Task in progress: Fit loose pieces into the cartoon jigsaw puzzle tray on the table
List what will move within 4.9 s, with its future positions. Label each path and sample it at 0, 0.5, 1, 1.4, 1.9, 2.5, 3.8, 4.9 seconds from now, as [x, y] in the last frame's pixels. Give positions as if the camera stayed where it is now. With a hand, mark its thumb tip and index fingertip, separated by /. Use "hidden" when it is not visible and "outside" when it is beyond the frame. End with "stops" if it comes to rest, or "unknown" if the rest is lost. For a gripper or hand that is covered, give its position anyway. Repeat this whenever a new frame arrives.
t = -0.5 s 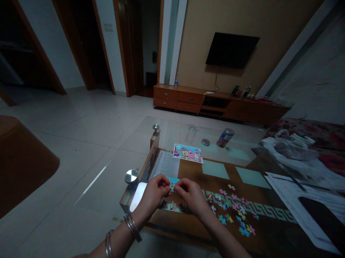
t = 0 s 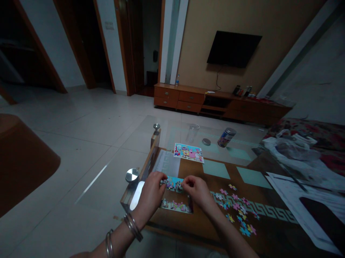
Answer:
small light-blue jigsaw piece: [180, 186] [174, 187] [174, 187] [172, 189] [172, 185] [172, 184] [173, 189] [172, 190]
left hand: [163, 185]/[168, 182] [164, 190]/[171, 188] [165, 189]/[172, 186] [169, 187]/[174, 189] [169, 185]/[170, 184] [171, 184]/[168, 183] [163, 188]/[169, 185] [163, 191]/[171, 188]
right hand: [183, 184]/[182, 188] [179, 188]/[177, 193] [179, 188]/[177, 194] [175, 186]/[174, 190] [177, 185]/[173, 184] [175, 185]/[174, 184] [180, 191]/[178, 190] [178, 192]/[176, 191]

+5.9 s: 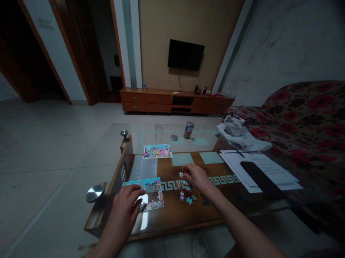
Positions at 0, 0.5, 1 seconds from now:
right hand: [186, 173]/[185, 173] [182, 184]/[180, 183] [182, 182]/[180, 184]

